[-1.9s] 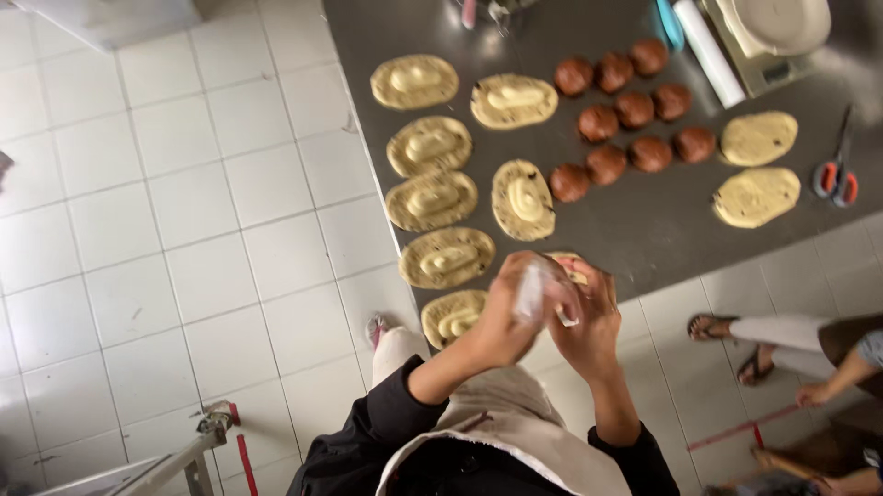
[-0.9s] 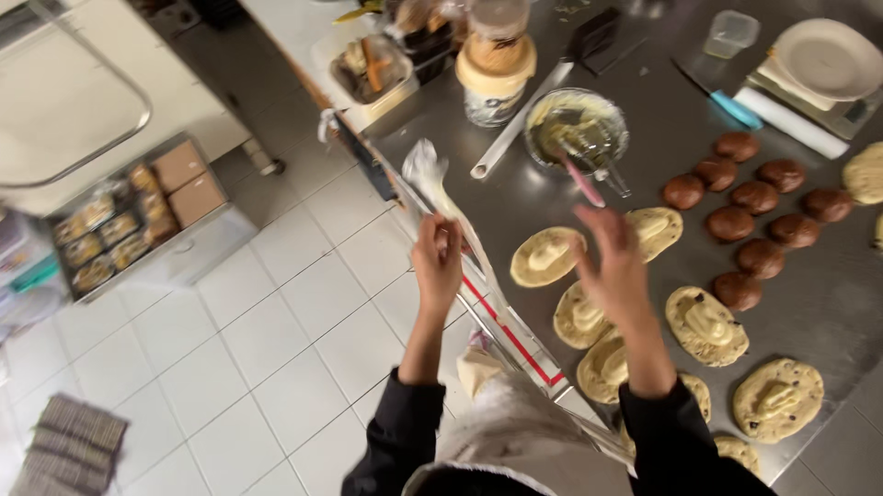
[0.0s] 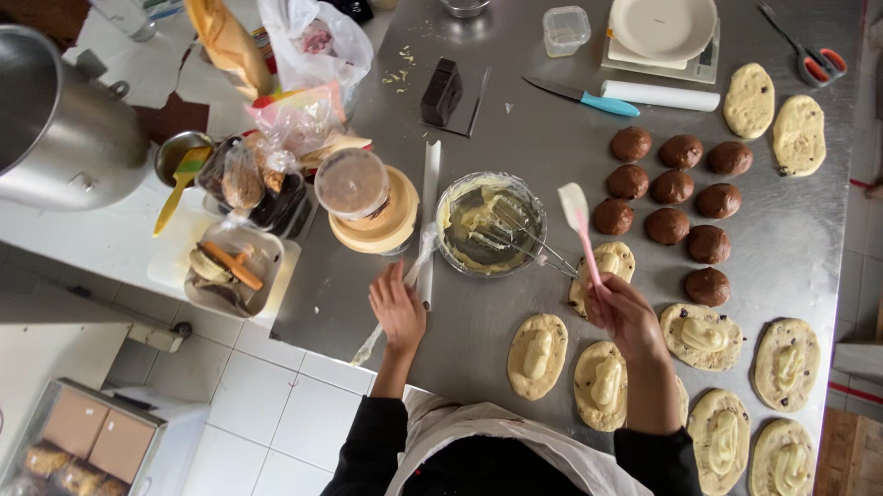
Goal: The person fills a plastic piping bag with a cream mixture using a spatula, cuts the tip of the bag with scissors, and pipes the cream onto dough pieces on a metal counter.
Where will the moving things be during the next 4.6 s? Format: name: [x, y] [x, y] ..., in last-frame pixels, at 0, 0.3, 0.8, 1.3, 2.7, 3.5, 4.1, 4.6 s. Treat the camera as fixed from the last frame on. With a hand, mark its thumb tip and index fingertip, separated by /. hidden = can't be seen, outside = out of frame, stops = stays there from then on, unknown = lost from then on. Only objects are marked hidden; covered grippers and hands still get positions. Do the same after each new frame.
clear plastic piping bag: [407, 282] [390, 170] stops
pink-handled spatula: [586, 245] [596, 253] [613, 242] [521, 234] [524, 221] [516, 248] [510, 245] [508, 252]
pair of metal mixer beaters: [527, 237] [527, 237] [507, 211] [467, 186] [489, 168] [489, 176] [489, 161] [477, 163]
left hand: [405, 283]/[398, 259] [488, 273]/[498, 240] [531, 213]/[525, 211] [476, 157]/[465, 170] [499, 131]/[496, 167] [487, 141]/[490, 176] [491, 131]/[489, 162] [476, 123]/[472, 152]
right hand: [604, 286]/[588, 288] [602, 307]/[587, 303] [616, 295]/[602, 291] [539, 270]/[535, 266] [556, 237]/[549, 230] [554, 270]/[545, 259] [543, 275]/[537, 261] [544, 280]/[538, 267]

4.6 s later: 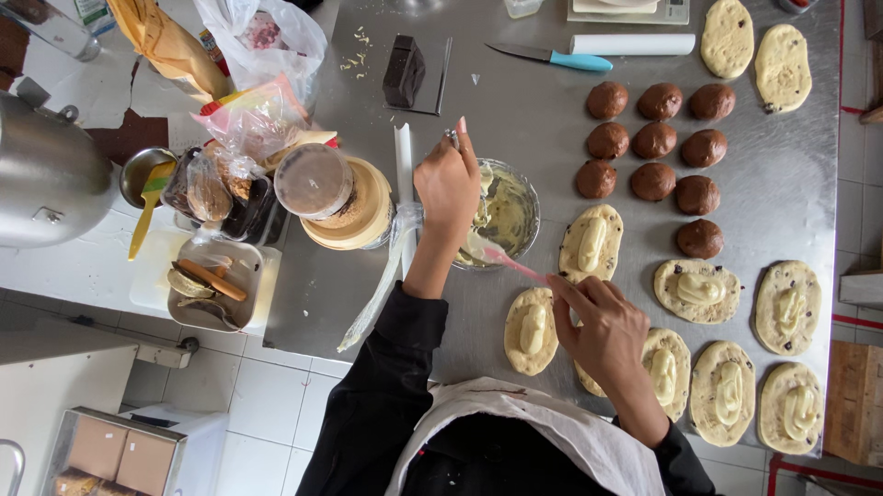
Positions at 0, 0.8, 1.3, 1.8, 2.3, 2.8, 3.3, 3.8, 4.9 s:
pink-handled spatula: [516, 266] [531, 230] [529, 234] [524, 241] [517, 226] [520, 235] [517, 245] [520, 252] [508, 242]
pair of metal mixer beaters: [469, 172] [472, 191] [486, 200] [474, 209] [469, 197] [453, 191] [457, 182] [448, 190] [479, 194]
left hand: [463, 127]/[461, 158] [473, 162]/[472, 190] [497, 182]/[492, 184] [480, 193]/[472, 209] [469, 182]/[467, 191] [439, 165]/[449, 198] [443, 150]/[454, 181] [416, 148]/[435, 184] [470, 156]/[466, 194]
right hand: [558, 292]/[551, 279] [585, 259]/[577, 248] [568, 257]/[560, 249] [569, 259]/[563, 252] [550, 263]/[542, 243] [563, 269]/[555, 252] [560, 281]/[552, 260] [566, 285]/[556, 266] [557, 248]/[546, 240]

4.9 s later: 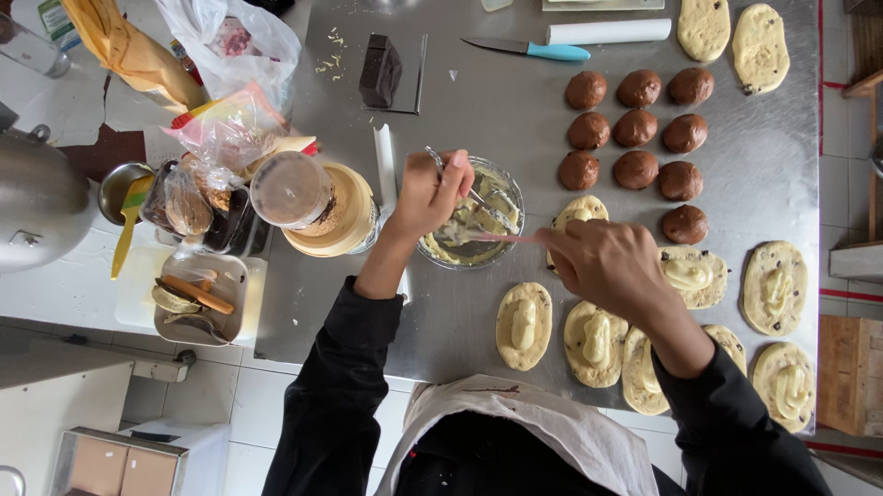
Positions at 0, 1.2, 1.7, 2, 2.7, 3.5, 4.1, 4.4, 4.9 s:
pink-handled spatula: [504, 238] [512, 233] [522, 225] [529, 227] [505, 225] [510, 207] [508, 212] [500, 206] [491, 211]
pair of metal mixer beaters: [472, 190] [462, 148] [468, 156] [457, 149] [452, 144] [430, 156] [435, 150] [440, 149] [429, 148]
left hand: [462, 152]/[459, 191] [448, 124]/[457, 152] [454, 115]/[459, 153] [432, 101]/[443, 146] [439, 107]/[435, 120] [377, 132]/[404, 167] [396, 127]/[423, 156] [403, 122]/[428, 157] [379, 125]/[409, 159]
right hand: [553, 243]/[541, 236] [564, 270]/[558, 254] [577, 258]/[570, 245] [576, 262]/[569, 244] [544, 273]/[540, 245] [572, 235]/[550, 216] [560, 259]/[550, 234] [539, 254]/[530, 225] [534, 246]/[521, 223]

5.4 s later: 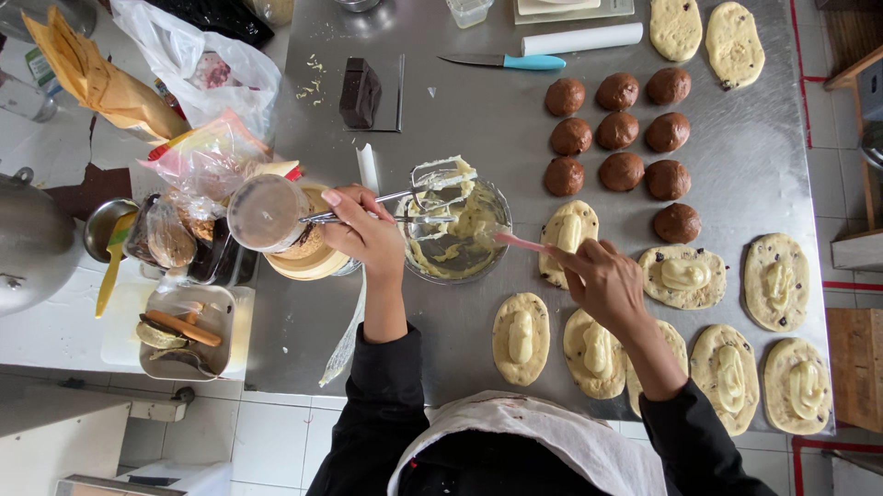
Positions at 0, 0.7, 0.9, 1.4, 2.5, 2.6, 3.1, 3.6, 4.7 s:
pink-handled spatula: [521, 242] [550, 264] [597, 272] [543, 251] [550, 258] [556, 260] [553, 243] [535, 241] [535, 214]
pair of metal mixer beaters: [400, 204] [410, 210] [403, 209] [407, 190] [401, 181] [402, 181] [429, 195] [433, 198] [417, 219]
left hand: [329, 191]/[369, 215] [321, 193]/[367, 212] [302, 195]/[346, 208] [307, 170]/[343, 186] [315, 177]/[349, 187] [314, 176]/[347, 188] [353, 154]/[392, 172] [424, 172]/[431, 198] [405, 207]/[402, 227]
right hand: [566, 259]/[547, 245] [595, 288]/[590, 281] [634, 293]/[630, 289] [590, 276]/[579, 257] [599, 282]/[580, 268] [607, 280]/[589, 269] [614, 274]/[601, 258] [598, 266]/[591, 253] [598, 232]/[586, 218]

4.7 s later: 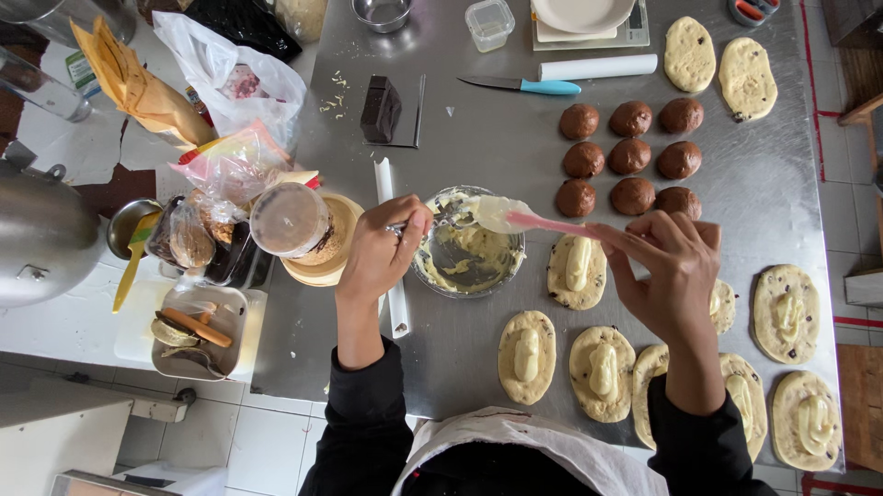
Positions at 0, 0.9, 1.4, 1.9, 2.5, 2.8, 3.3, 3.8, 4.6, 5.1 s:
pink-handled spatula: [545, 223] [550, 246] [554, 239] [504, 257] [522, 260] [530, 258] [540, 260] [563, 279] [582, 306] [522, 308]
pair of metal mixer beaters: [433, 220] [449, 255] [437, 246] [444, 248] [444, 267] [451, 268] [446, 271] [427, 264] [419, 262] [419, 261]
mixing bowl of cream: [468, 241] [468, 241] [468, 241] [468, 241] [468, 241] [468, 241] [468, 241] [468, 241] [499, 253] [501, 223]
left hand: [423, 208]/[419, 228] [452, 262]/[428, 263] [431, 233]/[417, 258] [441, 232]/[434, 250] [439, 261]/[430, 277] [452, 267]/[439, 278] [443, 278]/[431, 289] [419, 258]/[413, 276] [412, 254]/[408, 277] [406, 253]/[404, 276]
right hand: [606, 243]/[594, 229] [620, 255]/[602, 239] [613, 249]/[594, 243] [557, 287]/[544, 265] [583, 279]/[560, 266] [591, 279]/[568, 263] [605, 265]/[588, 250] [610, 295]/[593, 283] [625, 328]/[611, 312] [565, 325]/[549, 306]

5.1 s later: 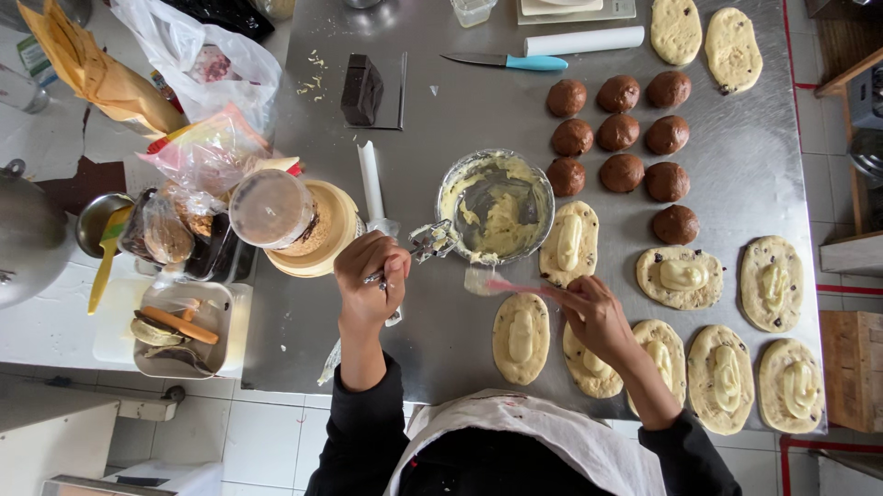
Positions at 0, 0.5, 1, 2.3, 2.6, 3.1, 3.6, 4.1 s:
pink-handled spatula: [517, 288] [554, 214] [529, 217] [480, 234] [479, 225] [490, 222] [488, 223] [482, 202]
pair of metal mixer beaters: [411, 252] [422, 251] [423, 197] [435, 182] [435, 186] [414, 187] [370, 181] [410, 179]
mixing bowl of cream: [495, 207] [460, 202] stops
left hand: [397, 245]/[397, 268] [400, 241]/[405, 262] [388, 159]/[418, 171] [437, 135]/[436, 176] [434, 146]/[442, 155] [381, 145]/[408, 178] [313, 150]/[357, 184] [380, 163]/[408, 184]
right hand: [561, 302]/[544, 284] [562, 250]/[554, 256] [570, 252]/[567, 239] [530, 284]/[519, 247] [520, 259]/[509, 237] [544, 248]/[523, 226] [547, 250]/[532, 229] [526, 224]/[516, 208]

